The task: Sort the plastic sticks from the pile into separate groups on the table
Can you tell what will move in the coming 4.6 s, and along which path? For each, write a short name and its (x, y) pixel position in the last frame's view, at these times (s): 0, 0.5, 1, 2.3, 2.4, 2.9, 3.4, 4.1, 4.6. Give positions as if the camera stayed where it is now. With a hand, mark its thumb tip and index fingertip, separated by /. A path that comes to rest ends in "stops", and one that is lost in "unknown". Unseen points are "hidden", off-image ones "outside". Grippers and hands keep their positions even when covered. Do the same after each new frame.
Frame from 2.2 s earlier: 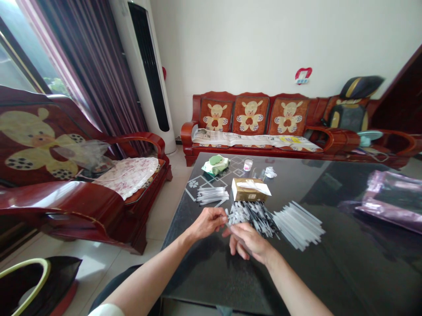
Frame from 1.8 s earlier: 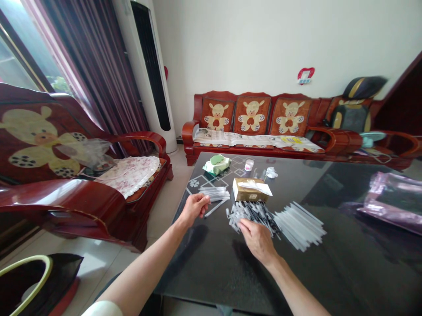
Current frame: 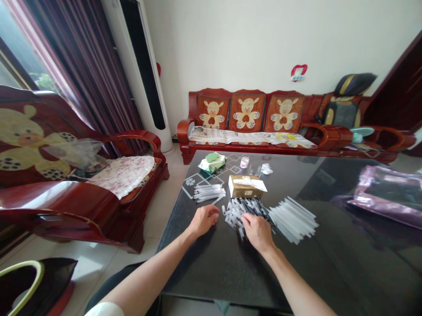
left hand: (219, 216)/(220, 214) (208, 218)/(213, 217) (214, 213)/(214, 205) (222, 208)/(221, 212) stops
right hand: (244, 217)/(242, 224) (252, 212)/(250, 211) (249, 214)/(246, 213) (228, 223)/(228, 232) (229, 219)/(226, 229) (228, 223)/(229, 229) (228, 222)/(229, 227) stops

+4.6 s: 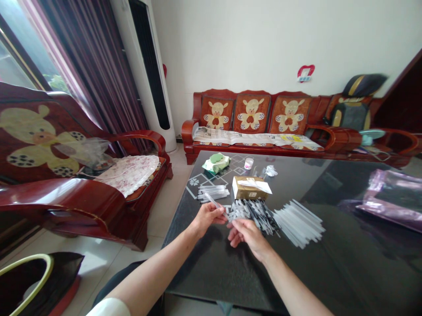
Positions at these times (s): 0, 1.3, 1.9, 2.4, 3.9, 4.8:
translucent plastic pen tube: (216, 205) (212, 201) (213, 203) (212, 202) (228, 219) (229, 220)
left hand: (226, 208)/(226, 211) (221, 205)/(219, 204) (221, 205)/(220, 204) (217, 202)/(216, 202) (227, 210)/(226, 217) (226, 208)/(226, 213)
right hand: (233, 221)/(230, 227) (266, 220)/(265, 224) (237, 225)/(237, 232) (262, 215)/(261, 220) (232, 222)/(232, 234) (234, 220)/(230, 232)

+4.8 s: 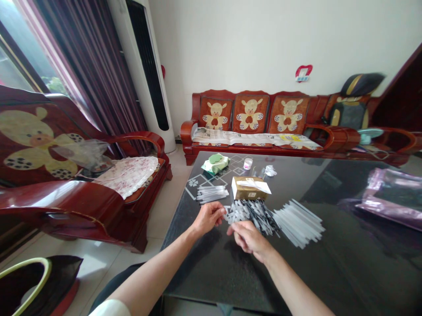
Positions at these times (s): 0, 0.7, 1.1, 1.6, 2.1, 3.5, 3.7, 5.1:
translucent plastic pen tube: (228, 221) (230, 219) (229, 218) (229, 217) (230, 217) (224, 215) (226, 215) (236, 230)

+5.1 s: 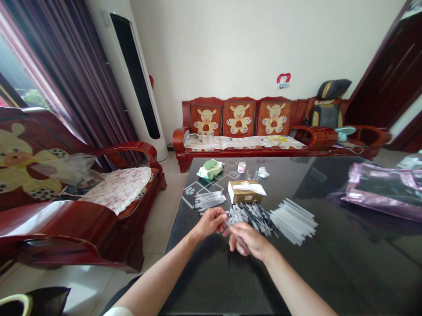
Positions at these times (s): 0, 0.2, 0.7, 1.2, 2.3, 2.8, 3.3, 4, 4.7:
translucent plastic pen tube: (236, 235) (229, 223) (249, 213) (293, 204) hidden hidden hidden hidden hidden
left hand: (228, 214)/(226, 219) (227, 214)/(225, 219) (219, 209)/(217, 214) (226, 217)/(223, 220) (217, 215)/(222, 204) (214, 216)/(217, 219) (224, 212)/(222, 211) (222, 208)/(220, 209) (221, 207)/(220, 208)
right hand: (231, 224)/(226, 235) (229, 224)/(229, 234) (250, 212)/(247, 217) (295, 212)/(292, 211) (251, 219)/(247, 218) (248, 220)/(243, 220) (233, 223)/(229, 231) (231, 225)/(231, 231) (232, 221)/(230, 229)

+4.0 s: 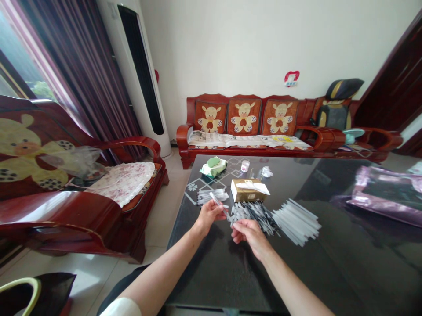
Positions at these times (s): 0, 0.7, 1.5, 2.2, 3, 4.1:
right hand: (234, 223)/(233, 228) (235, 219)/(232, 227) (234, 221)/(232, 228) (233, 223)/(231, 229) (256, 221)/(255, 222) (250, 214)/(250, 223)

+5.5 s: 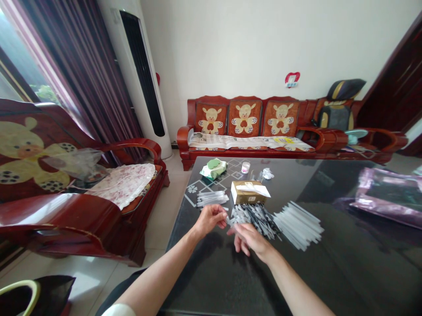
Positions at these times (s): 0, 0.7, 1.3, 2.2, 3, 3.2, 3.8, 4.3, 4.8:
translucent plastic pen tube: (229, 222) (230, 223) (230, 221) (296, 208) hidden hidden hidden hidden hidden
left hand: (229, 214)/(227, 216) (229, 213)/(225, 217) (229, 211)/(229, 218) (226, 215)/(223, 216) (229, 218)/(227, 210) (220, 212)/(220, 200) (206, 213)/(212, 203) (213, 216)/(215, 213) (215, 218)/(217, 219)
right hand: (234, 224)/(230, 235) (231, 226)/(233, 237) (230, 223)/(233, 235) (294, 211)/(291, 212) (259, 215)/(257, 213) (258, 216)/(255, 213) (253, 218)/(250, 214) (252, 219)/(248, 215) (247, 223)/(242, 219)

